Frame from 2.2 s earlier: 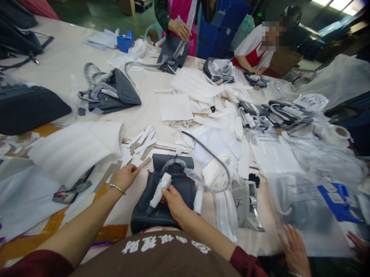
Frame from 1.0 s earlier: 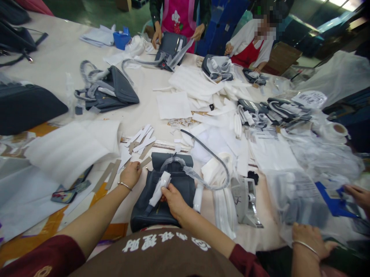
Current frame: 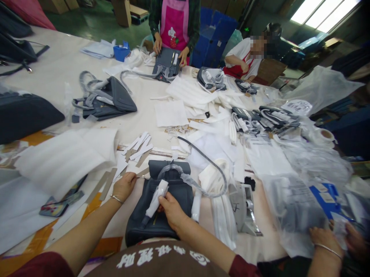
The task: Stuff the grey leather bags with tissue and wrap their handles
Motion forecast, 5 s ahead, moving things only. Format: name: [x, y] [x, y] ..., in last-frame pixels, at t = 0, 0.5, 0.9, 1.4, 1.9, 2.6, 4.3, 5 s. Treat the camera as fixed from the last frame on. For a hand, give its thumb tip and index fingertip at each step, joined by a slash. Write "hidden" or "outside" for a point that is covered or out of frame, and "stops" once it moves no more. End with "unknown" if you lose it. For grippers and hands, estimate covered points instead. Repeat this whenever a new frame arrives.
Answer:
small cardboard strip: [142, 174] [139, 183] [150, 195] hidden hidden [144, 180] [147, 190] [144, 189]
left hand: [136, 177]/[136, 178] [136, 189]/[132, 195] [149, 196]/[147, 198] [152, 193]/[154, 195] [159, 197]/[160, 200] [157, 196]/[162, 196] [161, 204]/[156, 193] [160, 200]/[157, 202]

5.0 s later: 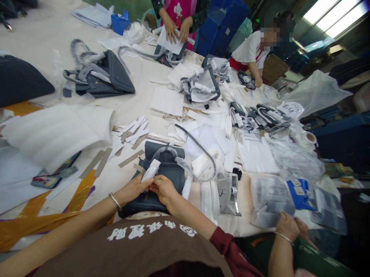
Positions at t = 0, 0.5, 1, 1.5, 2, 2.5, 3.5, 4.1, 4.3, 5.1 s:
small cardboard strip: [139, 168] [142, 169] [140, 169] [143, 169] [144, 170] [147, 172] [153, 173] [155, 172] [154, 173] [158, 171]
tissue-wrapped grey bag handle end: [151, 172] [152, 173] [150, 171] [152, 172] [154, 174] [154, 174] [155, 171] [157, 170] [155, 174] [159, 171]
left hand: [154, 179]/[151, 181] [155, 181]/[151, 182] [153, 179]/[149, 181] [154, 180]/[151, 177] [153, 179]/[152, 174] [153, 177]/[153, 176] [151, 178]/[151, 173] [152, 182]/[153, 177] [152, 177]/[150, 172] unknown

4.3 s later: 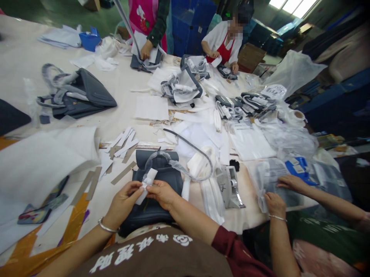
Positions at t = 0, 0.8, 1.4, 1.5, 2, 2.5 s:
small cardboard strip: [146, 185] [149, 181] [148, 182] [148, 182] [151, 184] [151, 190]
right hand: [146, 188]/[145, 185] [147, 191]/[146, 189] [148, 189]/[152, 192] [149, 189]/[152, 192] [152, 192]/[154, 197] [153, 197]/[151, 206]

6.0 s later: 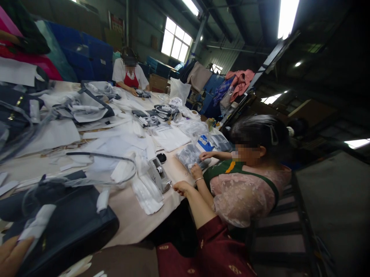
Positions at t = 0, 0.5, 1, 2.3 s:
small cardboard strip: hidden hidden [14, 239] [33, 235]
tissue-wrapped grey bag handle end: hidden hidden [17, 236] [35, 233]

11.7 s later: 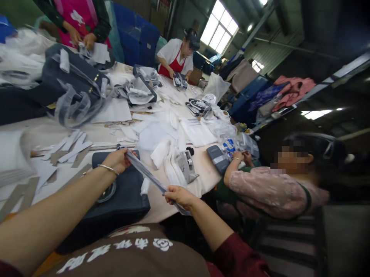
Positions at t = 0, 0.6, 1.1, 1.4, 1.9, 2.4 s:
long grey bag strap in plastic sleeve: [153, 179] [192, 167] [171, 177] [156, 201] [117, 241] hidden
left hand: [128, 151]/[132, 152] [126, 146]/[136, 151] [188, 228]/[181, 221] [179, 252]/[179, 248] outside unknown
right hand: [163, 196]/[165, 197] [211, 198]/[202, 196] [164, 160]/[162, 158] [143, 177]/[138, 172] [130, 244]/[133, 217] [81, 270]/[66, 252]

